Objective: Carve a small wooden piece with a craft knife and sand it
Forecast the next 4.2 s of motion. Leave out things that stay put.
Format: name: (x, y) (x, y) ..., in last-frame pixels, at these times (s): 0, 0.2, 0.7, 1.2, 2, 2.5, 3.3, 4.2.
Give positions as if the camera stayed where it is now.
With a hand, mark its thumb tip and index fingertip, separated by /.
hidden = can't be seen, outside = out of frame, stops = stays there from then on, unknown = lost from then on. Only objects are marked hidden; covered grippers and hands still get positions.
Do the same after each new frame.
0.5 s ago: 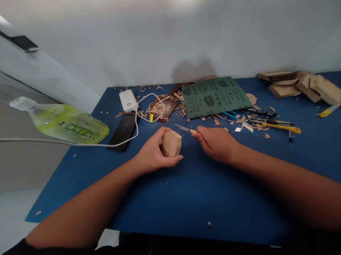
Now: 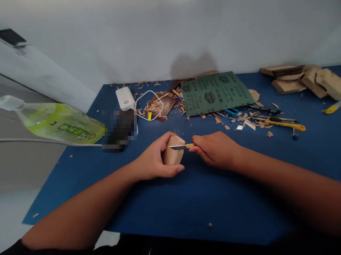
small wooden block: (174, 152) (172, 150) (173, 153) (172, 149) (171, 144) (174, 149) (174, 153) (170, 148)
craft knife with wooden handle: (188, 146) (192, 127) (187, 148) (197, 119) (187, 142) (186, 145) (188, 148) (195, 124)
right hand: (189, 147)/(195, 147) (195, 130)/(201, 135) (188, 150)/(195, 150) (195, 127)/(201, 132) (187, 147)/(195, 152) (187, 146)/(194, 149) (189, 152)/(197, 154) (196, 131)/(202, 136)

